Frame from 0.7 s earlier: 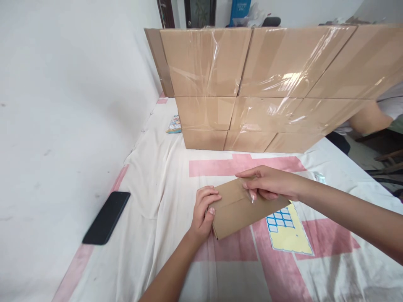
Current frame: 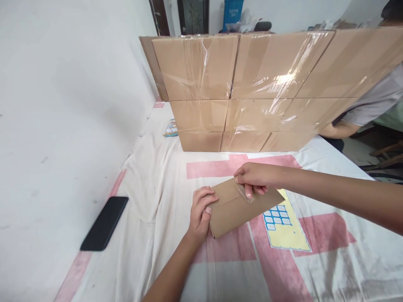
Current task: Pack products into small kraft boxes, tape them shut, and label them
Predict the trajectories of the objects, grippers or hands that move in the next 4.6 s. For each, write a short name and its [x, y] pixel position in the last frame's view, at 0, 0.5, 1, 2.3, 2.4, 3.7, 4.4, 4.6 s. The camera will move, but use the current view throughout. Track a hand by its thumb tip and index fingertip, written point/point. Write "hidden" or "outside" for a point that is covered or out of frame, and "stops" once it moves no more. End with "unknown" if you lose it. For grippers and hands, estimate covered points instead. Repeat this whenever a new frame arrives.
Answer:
small kraft box: [242, 205] [244, 207] [245, 207] [240, 203] [241, 202] [246, 199] [242, 190] [242, 190]
yellow sheet of blue-edged labels: [285, 223] [285, 223] [285, 223] [285, 223] [285, 223] [280, 216] [279, 213] [282, 213]
strip of clear tape: [245, 193] [249, 192] [245, 197] [246, 199] [248, 202] [226, 201] [215, 194] [215, 194]
left hand: [208, 208]/[218, 200] [209, 209]/[219, 202] [209, 209]/[219, 202] [209, 208]/[220, 201] [209, 208]/[220, 201] [225, 220]/[235, 198] [290, 246]/[288, 219] [289, 242]/[287, 213]
right hand: [238, 182]/[236, 188] [240, 183]/[249, 194] [241, 188]/[238, 183] [251, 203]/[238, 184] [253, 211]/[241, 189] [282, 195]/[282, 187] [287, 188]/[284, 184] [282, 190]/[278, 194]

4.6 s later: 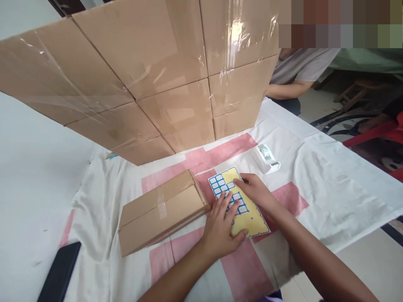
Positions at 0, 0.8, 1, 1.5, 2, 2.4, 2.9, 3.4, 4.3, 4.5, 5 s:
small kraft box: [162, 211] [162, 211] [162, 211] [162, 211] [149, 211] [148, 209] [149, 210] [148, 211] [150, 208] [150, 211] [148, 216]
yellow sheet of blue-edged labels: [238, 201] [239, 236] [241, 233] [239, 199] stops
small white label sticker: hidden hidden [220, 210] [198, 230] [147, 230] [144, 235] [150, 235] [150, 226] [148, 221] [146, 221] [146, 223]
strip of clear tape: [162, 208] hidden hidden hidden hidden [164, 204] [163, 204] [163, 202] [163, 199] [162, 200] hidden
left hand: [246, 230]/[240, 202] [223, 209]/[220, 219] [218, 208]/[218, 218] [192, 237]/[194, 243] [141, 236]/[145, 233] [139, 241]/[143, 240] [144, 238]/[145, 235] [144, 231]/[140, 220] [143, 224]/[141, 210] [142, 224]/[140, 212] [140, 227]/[137, 216]
right hand: [232, 179]/[232, 184] [222, 206]/[225, 214] [224, 199]/[224, 208] [233, 177]/[231, 164] [156, 206]/[141, 196] [161, 207]/[149, 203] [163, 210]/[152, 213] [162, 211]/[152, 213] [161, 211]/[157, 209] [162, 213]/[155, 214] [156, 229]/[147, 223]

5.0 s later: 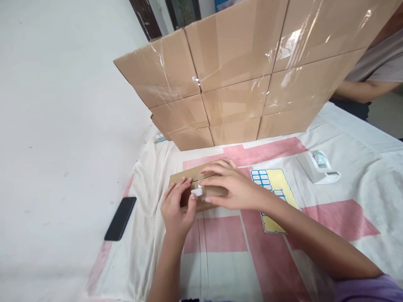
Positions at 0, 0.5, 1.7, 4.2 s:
small kraft box: [200, 186] [201, 185] [205, 185] [351, 112]
small white label sticker: [196, 192] [220, 181] [240, 179] [378, 122]
left hand: [192, 194]/[191, 184] [197, 198]/[198, 183] [201, 194]/[197, 175] unknown
right hand: [207, 197]/[201, 191] [227, 180]/[226, 185] [240, 186]/[241, 187] [346, 137]/[399, 120]

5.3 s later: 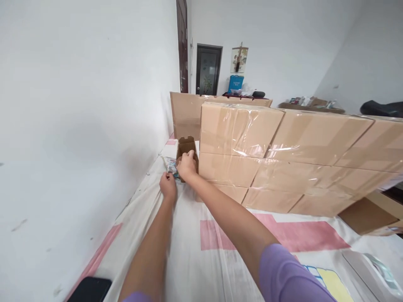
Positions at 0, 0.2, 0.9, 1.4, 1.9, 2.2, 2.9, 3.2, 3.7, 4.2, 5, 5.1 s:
small kraft box: [187, 154] [170, 161] [289, 289] outside [264, 300] [265, 300] [256, 284] [254, 281] [246, 275] [258, 295] [257, 286] [257, 286]
colorful cartoon-print pouch: [172, 168] [151, 180] hidden hidden [286, 291] stops
left hand: [174, 171]/[170, 171] [168, 182]/[168, 182] unknown
right hand: [180, 163]/[180, 159] [171, 174]/[170, 173] outside outside outside outside outside/[336, 295] outside/[331, 297] [391, 284]/[381, 274] [402, 288]/[396, 295] outside outside

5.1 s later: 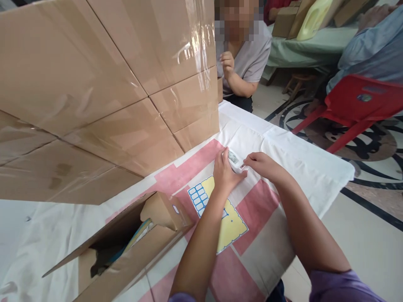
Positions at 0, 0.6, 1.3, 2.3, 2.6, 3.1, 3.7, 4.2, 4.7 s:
strip of clear tape: hidden hidden hidden hidden hidden hidden [246, 169] [218, 168] hidden
left hand: [245, 171]/[229, 147] [244, 172]/[229, 148] [245, 171]/[229, 147] [245, 170]/[229, 148] [245, 171]/[229, 148] [246, 170]/[229, 148] [246, 171]/[229, 148] [213, 165]/[201, 143] unknown
right hand: [244, 162]/[249, 167] [254, 176]/[261, 177] [249, 165]/[267, 171] [243, 172]/[253, 175] [243, 172]/[253, 176] [244, 172]/[251, 177] [245, 173]/[251, 177] [231, 197]/[231, 192] [224, 195]/[228, 181]

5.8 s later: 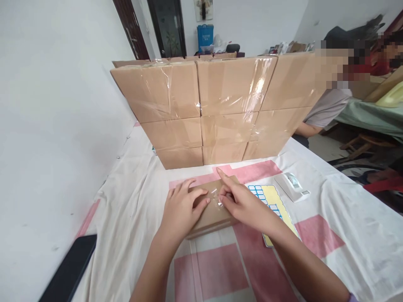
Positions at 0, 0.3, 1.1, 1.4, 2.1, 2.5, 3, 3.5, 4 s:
small kraft box: [208, 207] [212, 224] [222, 226] [223, 227] [226, 228] [228, 228] [227, 219] [216, 212] [216, 212]
yellow sheet of blue-edged labels: [272, 211] [272, 211] [272, 211] [272, 211] [272, 211] [272, 211] [272, 211] [272, 211] [275, 220]
strip of clear tape: [216, 197] [218, 202] [218, 207] [221, 209] [226, 212] [230, 216] [227, 209] [222, 206] [222, 206]
left hand: [206, 196]/[208, 194] [215, 209]/[206, 206] [215, 212]/[213, 206] [217, 211]/[211, 215] [217, 215]/[215, 215] [219, 216]/[214, 217] [233, 246]/[230, 210] [296, 281]/[301, 277] [283, 276]/[286, 242]
right hand: [222, 198]/[216, 169] [223, 197]/[215, 176] [223, 202]/[215, 195] [224, 203]/[220, 200] [241, 208]/[225, 202] [260, 233]/[237, 221] [277, 220]/[265, 218] [284, 191]/[282, 188] [276, 200]/[275, 203]

